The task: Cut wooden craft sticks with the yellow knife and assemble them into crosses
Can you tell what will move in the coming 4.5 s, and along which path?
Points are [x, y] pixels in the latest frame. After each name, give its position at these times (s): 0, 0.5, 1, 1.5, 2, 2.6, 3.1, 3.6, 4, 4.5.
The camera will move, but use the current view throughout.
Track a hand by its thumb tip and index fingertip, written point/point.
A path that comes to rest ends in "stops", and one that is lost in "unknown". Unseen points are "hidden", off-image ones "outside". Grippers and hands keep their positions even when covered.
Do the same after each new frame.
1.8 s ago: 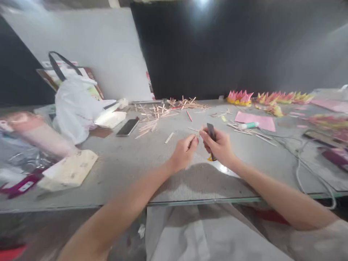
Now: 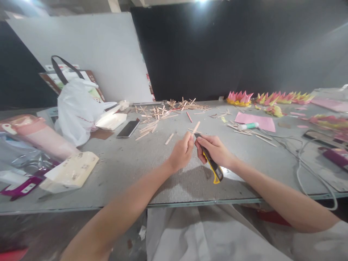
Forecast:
yellow and black utility knife: [210, 159] [211, 160] [214, 162] [214, 159] [209, 144] [204, 132] [204, 127] [203, 124] [205, 124] [206, 123]
wooden craft stick: [195, 130] [195, 131] [195, 133] [195, 132] [189, 129] [187, 133] [184, 135] [179, 136] [179, 132] [180, 123]
left hand: [194, 137]/[192, 145] [194, 139]/[193, 146] [195, 141]/[194, 146] [195, 137]/[194, 145] [189, 130]/[191, 137] [187, 131]/[189, 133] [183, 127]/[182, 133] [178, 124]/[179, 131] [181, 127]/[181, 133] [183, 125]/[183, 127]
right hand: [196, 138]/[201, 151] [196, 138]/[199, 149] [196, 139]/[199, 148] [196, 137]/[199, 145] [201, 140]/[205, 139] [201, 139]/[203, 132] [206, 126]/[200, 127] [206, 126]/[200, 128] [206, 125]/[200, 123] [206, 128]/[200, 116]

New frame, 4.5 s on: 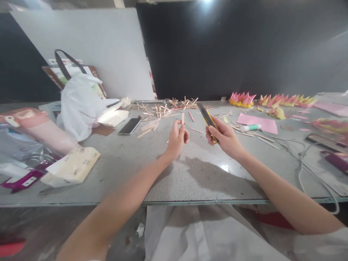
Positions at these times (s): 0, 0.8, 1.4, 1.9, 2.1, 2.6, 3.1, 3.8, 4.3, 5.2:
yellow and black utility knife: [209, 123] [202, 135] [201, 136] [201, 136] [201, 136] [200, 138] [201, 136] stops
left hand: [185, 124]/[185, 126] [189, 128]/[186, 123] [189, 128]/[186, 123] [188, 128]/[185, 124] [189, 128]/[186, 124] [186, 132]/[187, 125] [187, 128]/[187, 123] [185, 124]/[188, 129] [185, 121]/[186, 132] [184, 121]/[185, 134]
right hand: [209, 127]/[203, 115] [205, 139]/[197, 126] [204, 139]/[197, 127] [205, 139]/[197, 128] [205, 139]/[197, 128] [204, 142]/[196, 130] [204, 139]/[197, 129] stops

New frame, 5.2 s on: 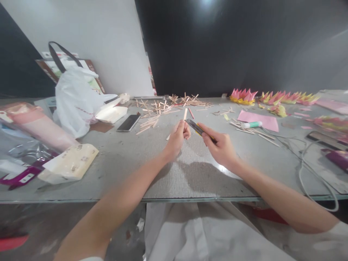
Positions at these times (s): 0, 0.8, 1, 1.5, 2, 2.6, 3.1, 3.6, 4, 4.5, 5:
yellow and black utility knife: [202, 132] [202, 132] [202, 132] [202, 133] [204, 135] [202, 132] [203, 136] [204, 135] [204, 134] [211, 122] [211, 123]
wooden craft stick: [185, 117] [186, 118] [185, 117] [186, 118] [185, 118] [185, 119] [185, 119] [185, 118] [184, 119] [190, 120] [198, 130]
left hand: [184, 118]/[185, 131] [185, 118]/[185, 132] [185, 118]/[184, 132] [185, 119]/[184, 130] [185, 119]/[184, 130] [186, 120]/[184, 131] [185, 119]/[183, 130] [186, 118]/[183, 130] [185, 119]/[183, 129] [190, 120]/[185, 132] [198, 127]/[194, 138]
right hand: [205, 135]/[198, 125] [205, 135]/[198, 125] [205, 135]/[198, 125] [205, 133]/[197, 125] [205, 132]/[197, 125] [204, 135]/[197, 125] [203, 133]/[196, 126] [204, 133]/[196, 128] [204, 132]/[196, 128] [207, 125]/[206, 125] [202, 128]/[209, 135]

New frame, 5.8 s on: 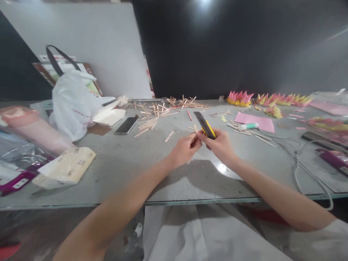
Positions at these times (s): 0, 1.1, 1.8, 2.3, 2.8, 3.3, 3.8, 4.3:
yellow and black utility knife: [207, 128] [209, 127] [210, 125] [201, 131] stops
wooden craft stick: [196, 131] [198, 130] [199, 130] [181, 117] [182, 117] [182, 117] stops
left hand: [200, 140]/[196, 146] [202, 140]/[199, 148] [203, 140]/[197, 148] [186, 123]/[187, 134] [187, 124]/[187, 133] [187, 125]/[188, 133] stops
right hand: [198, 134]/[199, 136] [199, 135]/[200, 135] [201, 131]/[202, 132] [203, 134]/[197, 126] [203, 135]/[197, 128] [203, 135]/[198, 128] [202, 135]/[198, 130] [202, 134]/[197, 131]

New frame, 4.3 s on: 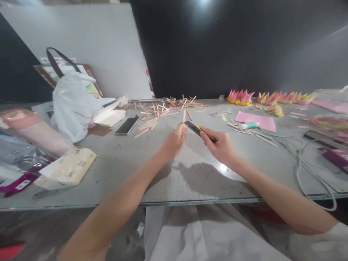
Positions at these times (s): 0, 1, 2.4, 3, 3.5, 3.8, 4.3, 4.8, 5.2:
yellow and black utility knife: [201, 133] [204, 137] [208, 125] [208, 126] [207, 126] [209, 124] [206, 127] [205, 128] [202, 130]
wooden craft stick: [184, 119] [185, 119] [198, 134] stops
left hand: [187, 127]/[185, 135] [186, 126]/[185, 137] [200, 137]/[197, 148] [200, 137]/[197, 148] [200, 138]/[197, 148] [200, 136]/[196, 148] [201, 137]/[197, 147] [200, 136]/[197, 147] [199, 139]/[199, 145]
right hand: [202, 134]/[197, 131] [201, 131]/[199, 136] [199, 131]/[204, 138] [198, 134]/[202, 137] [199, 134]/[202, 137] [202, 132]/[205, 130] [200, 134]/[202, 135] [199, 134]/[200, 135] [199, 136]/[201, 140]

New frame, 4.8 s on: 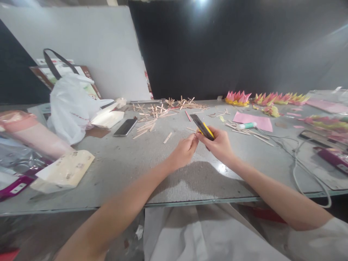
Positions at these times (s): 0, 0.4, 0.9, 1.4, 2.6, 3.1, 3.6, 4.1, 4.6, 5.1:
yellow and black utility knife: [203, 128] [201, 130] [198, 133] [199, 130] [198, 132] [199, 131] [200, 132] [200, 132] [200, 136] [200, 136]
wooden craft stick: [196, 133] [197, 133] [197, 133] [197, 134] [195, 135] [195, 135] [195, 134] [182, 122] stops
left hand: [198, 137]/[195, 147] [198, 140]/[198, 145] [197, 140]/[198, 145] [196, 141]/[197, 145] [195, 141]/[197, 145] [196, 140]/[196, 146] [196, 137]/[193, 147] [186, 128]/[188, 139] [185, 130]/[188, 136] [185, 130]/[188, 136]
right hand: [198, 134]/[198, 136] [197, 136]/[200, 140] [197, 137]/[200, 140] [198, 136]/[203, 142] [197, 137]/[199, 139] [197, 137]/[198, 139] [196, 136]/[199, 139] [200, 133]/[199, 138] [199, 139]/[192, 132] [199, 139]/[192, 132]

